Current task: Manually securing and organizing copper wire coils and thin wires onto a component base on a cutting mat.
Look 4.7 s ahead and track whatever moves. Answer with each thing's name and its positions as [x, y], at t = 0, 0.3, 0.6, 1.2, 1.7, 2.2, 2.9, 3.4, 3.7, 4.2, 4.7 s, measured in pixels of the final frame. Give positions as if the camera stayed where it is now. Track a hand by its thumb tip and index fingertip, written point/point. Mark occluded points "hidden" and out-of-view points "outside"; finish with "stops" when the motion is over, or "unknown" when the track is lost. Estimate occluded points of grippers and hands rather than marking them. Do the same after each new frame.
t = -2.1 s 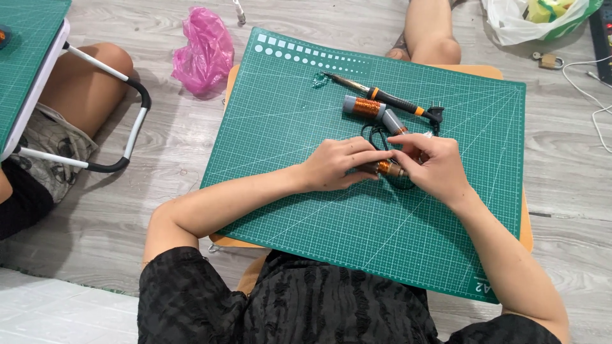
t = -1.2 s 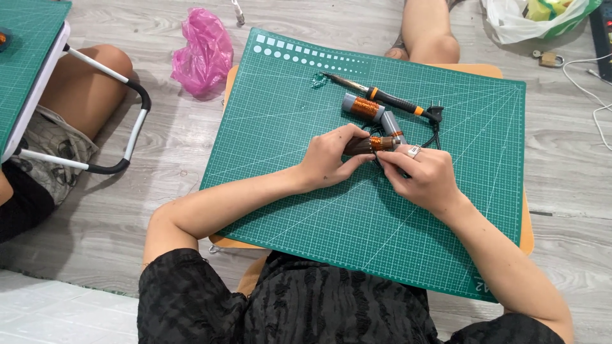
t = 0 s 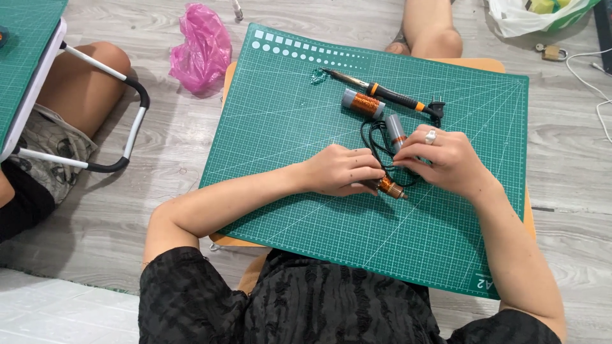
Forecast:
brown handle wound with copper wire: [382, 184] [384, 172] [376, 158] [373, 151] [371, 138] [360, 127] [376, 163] [379, 165] [374, 149] [370, 141] [370, 139]
gray tube with narrow copper band: [397, 136] [401, 137] [409, 125] [410, 122] [408, 124] [401, 142] [400, 135] [399, 129] [396, 128] stops
left hand: [378, 190]/[382, 174] [380, 179]/[382, 164] [377, 166]/[377, 151] [373, 156]/[375, 141] [367, 146]/[375, 127] [366, 135]/[363, 116] [374, 170]/[387, 150] [377, 173]/[384, 150] [375, 159]/[378, 138] [370, 147]/[373, 130] [370, 145]/[373, 128]
right hand: [397, 156]/[400, 156] [396, 153]/[402, 152] [388, 157]/[392, 157] [385, 149]/[390, 150] [385, 149]/[386, 151] [381, 154]/[377, 153] [392, 150]/[386, 147] [392, 146]/[393, 150] [384, 152]/[384, 154] [388, 148]/[385, 152] [391, 149]/[385, 153]

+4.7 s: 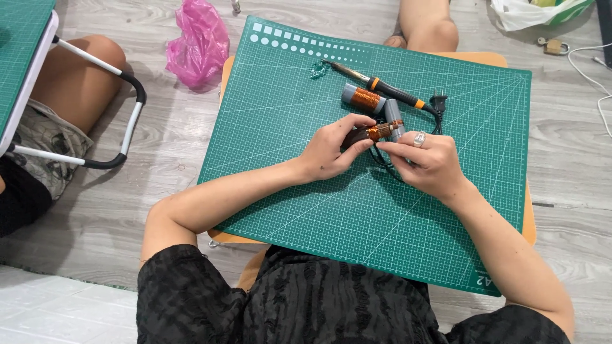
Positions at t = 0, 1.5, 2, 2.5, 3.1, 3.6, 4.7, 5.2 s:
brown handle wound with copper wire: [369, 134] [375, 162] [376, 166] [372, 154] [370, 145] stops
left hand: [370, 140]/[372, 123] [374, 165]/[382, 152] [375, 174]/[384, 154] [375, 162]/[382, 145] [373, 152]/[377, 137] stops

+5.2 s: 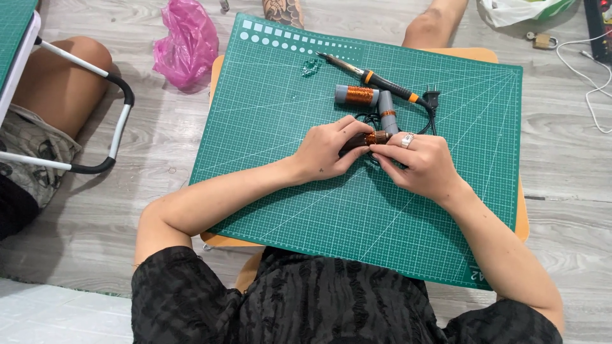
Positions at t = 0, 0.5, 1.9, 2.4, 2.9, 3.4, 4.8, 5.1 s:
brown handle wound with copper wire: [366, 140] [368, 139] [358, 127] [378, 161] [367, 146] [361, 130] [363, 147] [363, 134]
gray tube with narrow copper band: [387, 113] [387, 113] [386, 114] [388, 113] [392, 114] [397, 124] stops
left hand: [368, 147]/[372, 131] [368, 146]/[372, 131] [362, 137]/[362, 116] [372, 168]/[383, 155] [368, 155]/[368, 132] [365, 142]/[361, 121] [367, 156]/[363, 139] [366, 142]/[362, 132]
right hand: [379, 149]/[376, 149] [380, 149]/[378, 149] [380, 144]/[375, 143] [388, 137]/[387, 137] [380, 140]/[382, 139] [375, 146]/[370, 142] [376, 144]/[379, 146] [380, 144]/[375, 142]

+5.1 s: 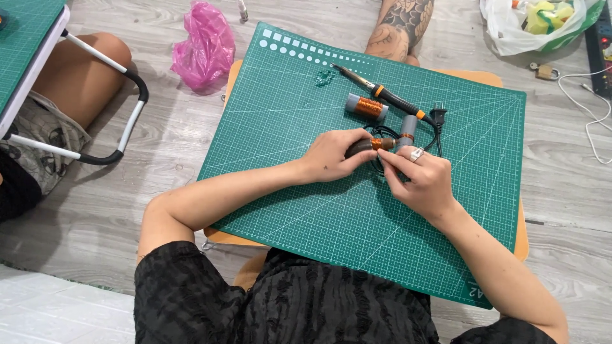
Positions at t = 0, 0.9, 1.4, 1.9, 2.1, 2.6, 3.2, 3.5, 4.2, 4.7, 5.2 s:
brown handle wound with copper wire: [371, 145] [375, 177] [375, 171] [372, 165] [372, 162] [374, 152] [367, 137] [365, 136] [376, 173] [370, 168] [370, 149]
gray tube with narrow copper band: [407, 134] [396, 130] [391, 133] [395, 132] [396, 132] [398, 129] [401, 132] [400, 131] [397, 129] [392, 132] [393, 133]
left hand: [374, 153]/[371, 143] [375, 186]/[375, 166] [374, 179]/[380, 159] [375, 171]/[384, 154] [375, 169]/[385, 150] [376, 160]/[383, 139] [375, 148]/[375, 127] [373, 145]/[374, 125] [376, 183]/[388, 167] [374, 182]/[378, 154] [375, 159]/[373, 131]
right hand: [387, 156]/[383, 153] [388, 155]/[390, 159] [386, 156]/[388, 160] [385, 154]/[389, 160] [386, 154]/[388, 159] [382, 157]/[384, 162] [392, 158]/[379, 150] [393, 154]/[378, 147] [393, 155]/[387, 152] [382, 161]/[387, 168] [390, 160]/[380, 158]

